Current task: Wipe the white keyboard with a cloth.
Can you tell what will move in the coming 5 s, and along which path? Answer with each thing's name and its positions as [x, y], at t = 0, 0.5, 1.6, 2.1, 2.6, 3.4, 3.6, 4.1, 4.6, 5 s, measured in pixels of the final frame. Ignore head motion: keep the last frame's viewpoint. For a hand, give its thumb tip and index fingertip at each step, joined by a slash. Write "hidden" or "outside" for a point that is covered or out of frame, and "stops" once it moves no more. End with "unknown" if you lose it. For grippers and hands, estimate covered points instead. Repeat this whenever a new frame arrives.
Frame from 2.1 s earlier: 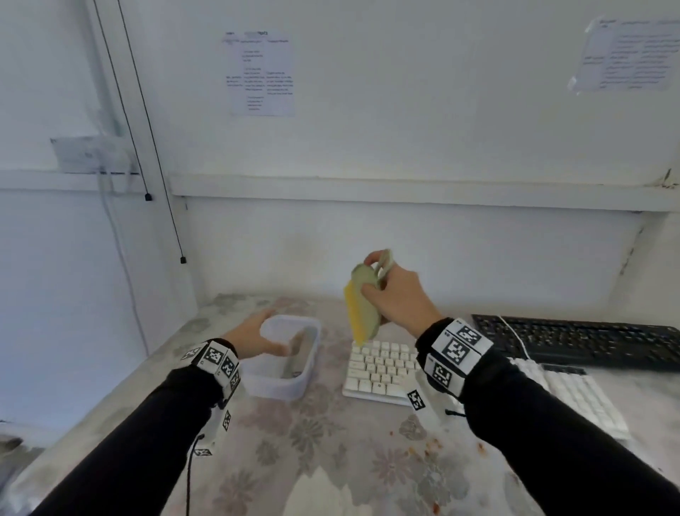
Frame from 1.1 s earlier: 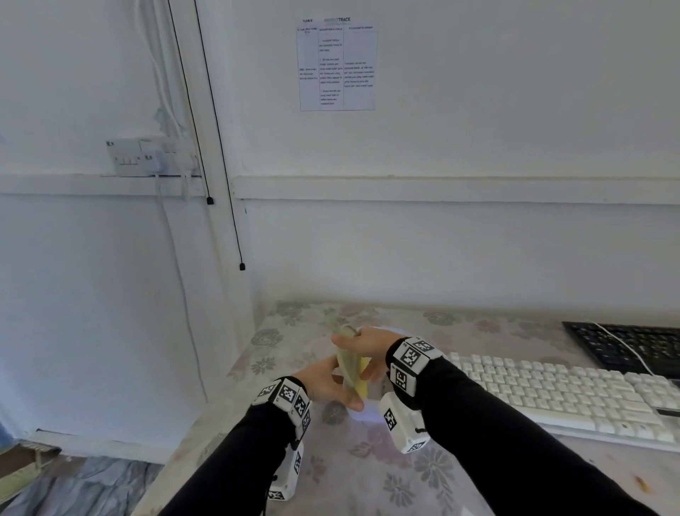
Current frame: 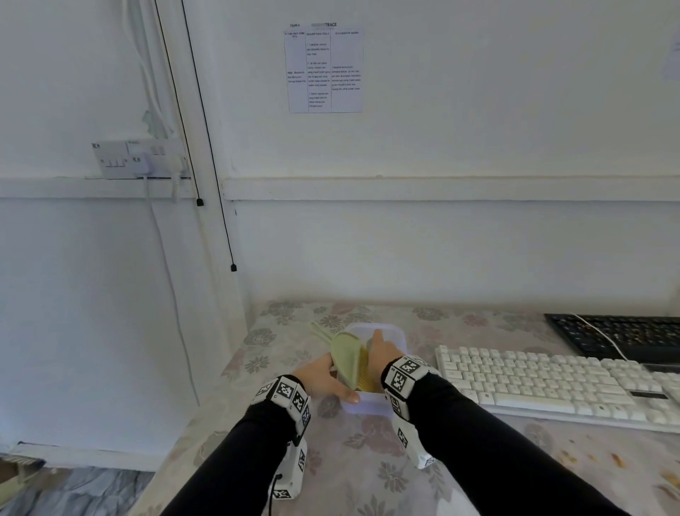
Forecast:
gray cloth: hidden [405, 312] [541, 359] [536, 337] [494, 348] [491, 345] [558, 354] [603, 342] [633, 340] [638, 358]
white keyboard: [568, 385] [568, 385] [568, 385] [573, 381] [578, 380] stops
left hand: [366, 404]/[353, 358] [373, 401]/[361, 372] [448, 343]/[430, 348] [447, 325]/[448, 338] [444, 324]/[450, 339] [443, 324]/[451, 341] [443, 326]/[451, 343] [442, 326]/[455, 344] [442, 326]/[456, 342] [443, 325]/[461, 343]
right hand: [368, 358]/[382, 325] [418, 314]/[422, 292] [545, 379]/[540, 350] [538, 339]/[530, 323] [500, 341]/[485, 334] [496, 343]/[480, 330] [561, 347]/[545, 342] [609, 350]/[596, 342] [641, 345]/[632, 329] [660, 358]/[638, 356]

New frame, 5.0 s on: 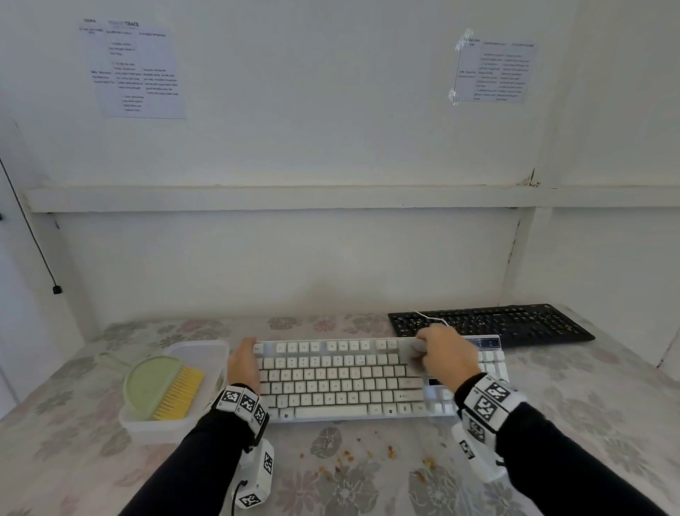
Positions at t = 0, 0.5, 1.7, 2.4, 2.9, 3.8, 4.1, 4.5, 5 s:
gray cloth: [412, 352] [322, 337] [471, 353] [294, 343] [288, 379] [479, 361] [457, 345] [390, 358] [392, 357]
right hand: [428, 350]/[415, 350] [329, 333]/[317, 320] [487, 346]/[473, 348] [304, 339]/[294, 332] [303, 367]/[291, 362] [495, 363]/[479, 360] [465, 347]/[453, 335] [404, 351]/[398, 353] [407, 350]/[397, 352]

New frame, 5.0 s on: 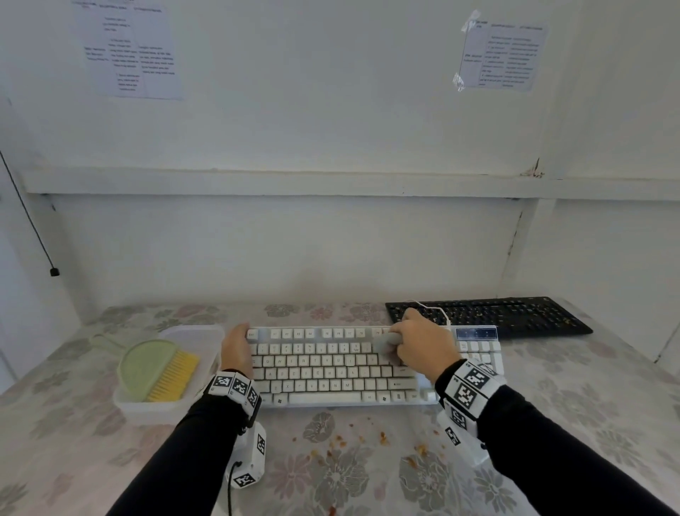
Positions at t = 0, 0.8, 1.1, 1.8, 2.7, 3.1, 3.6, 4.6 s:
gray cloth: [387, 345] [384, 360] [388, 322] [391, 346] [394, 346] [384, 332] [385, 337] [371, 351]
left hand: [242, 323]/[257, 335] [246, 326]/[261, 327] [247, 326]/[260, 327] [246, 326]/[260, 328] [247, 327]/[259, 326] [251, 326]/[263, 327] [260, 334]/[270, 342] [257, 325]/[269, 326]
right hand: [402, 338]/[392, 340] [392, 361]/[385, 353] [396, 326]/[393, 311] [400, 336]/[390, 331] [400, 338]/[404, 334] [399, 332]/[385, 317] [393, 346]/[392, 324] [376, 349]/[376, 347]

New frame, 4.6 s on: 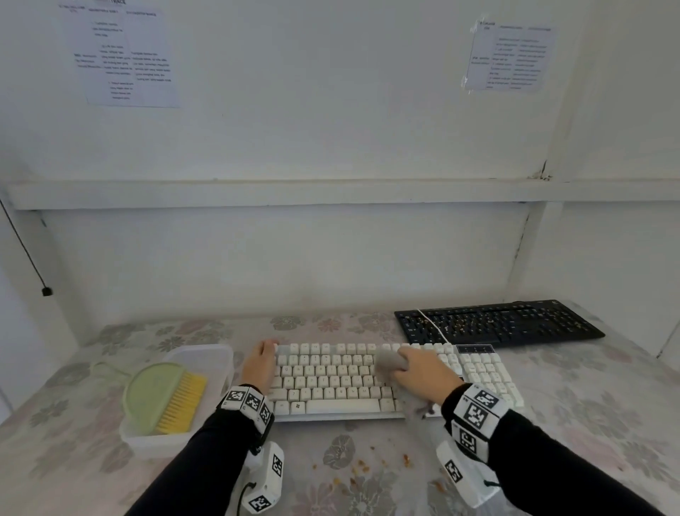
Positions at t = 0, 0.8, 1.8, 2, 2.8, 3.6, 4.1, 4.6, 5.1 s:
gray cloth: [389, 368] [433, 340] [459, 357] [473, 370] [474, 376] [498, 408] [493, 389] [491, 358] [505, 339]
left hand: [267, 344]/[279, 343] [269, 329]/[279, 332] [269, 335]/[278, 337] [268, 336]/[278, 335] [266, 335]/[278, 336] [263, 343]/[270, 334] [264, 339]/[274, 338] [262, 343]/[271, 336] [262, 337]/[275, 340]
right hand: [394, 366]/[393, 364] [438, 346]/[439, 324] [474, 375]/[467, 355] [479, 377]/[480, 362] [485, 382]/[482, 369] [509, 409]/[495, 394] [501, 391]/[493, 377] [507, 368]/[498, 348] [516, 354]/[515, 328]

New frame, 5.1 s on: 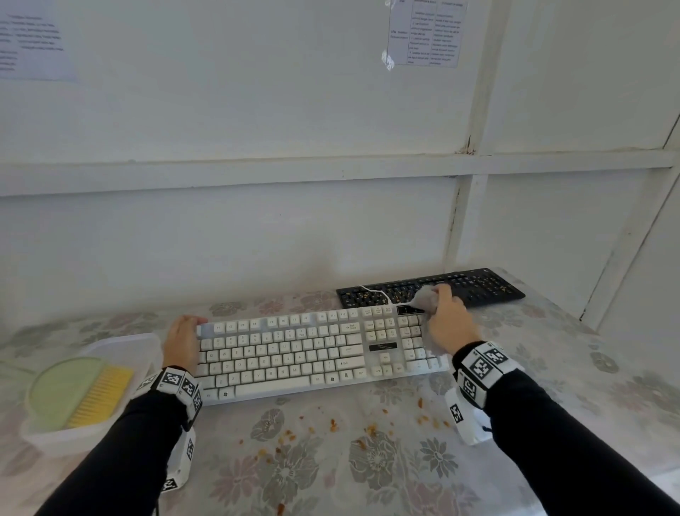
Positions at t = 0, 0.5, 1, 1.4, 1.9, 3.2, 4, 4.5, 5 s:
gray cloth: [425, 302] [426, 334] [336, 341] [326, 334] [319, 330] [337, 319] [346, 321] [325, 324] [333, 324]
right hand: [434, 315]/[434, 292] [432, 342]/[428, 340] [346, 338]/[336, 320] [337, 331]/[323, 316] [335, 326]/[337, 321] [342, 326]/[334, 305] [357, 315]/[344, 306] [336, 311]/[324, 307] [347, 315]/[333, 314]

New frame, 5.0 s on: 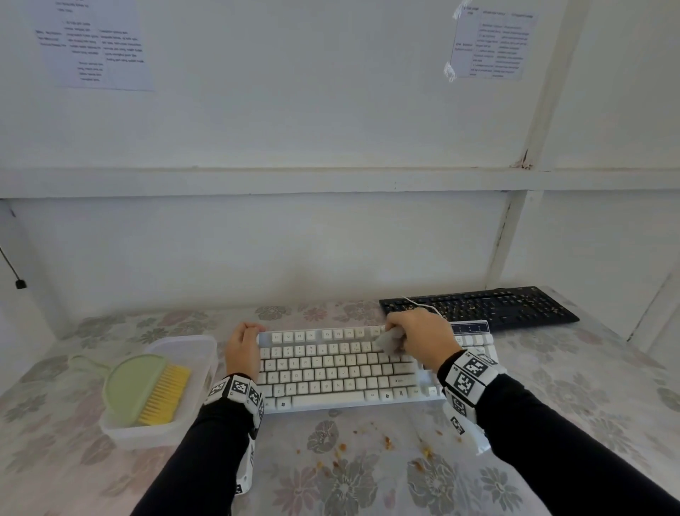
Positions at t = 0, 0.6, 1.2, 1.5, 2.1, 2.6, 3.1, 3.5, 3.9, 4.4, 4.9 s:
gray cloth: [389, 340] [387, 338] [371, 343] [409, 341] [374, 342] [370, 345] [301, 353] [293, 353] [252, 364] [293, 409] [313, 415]
right hand: [404, 332]/[389, 331] [394, 327]/[386, 323] [380, 335]/[369, 330] [417, 332]/[411, 327] [386, 336]/[376, 333] [374, 345]/[375, 343] [316, 346]/[308, 342] [311, 370]/[300, 356] [269, 365]/[256, 349] [296, 389]/[280, 390] [314, 396]/[307, 397]

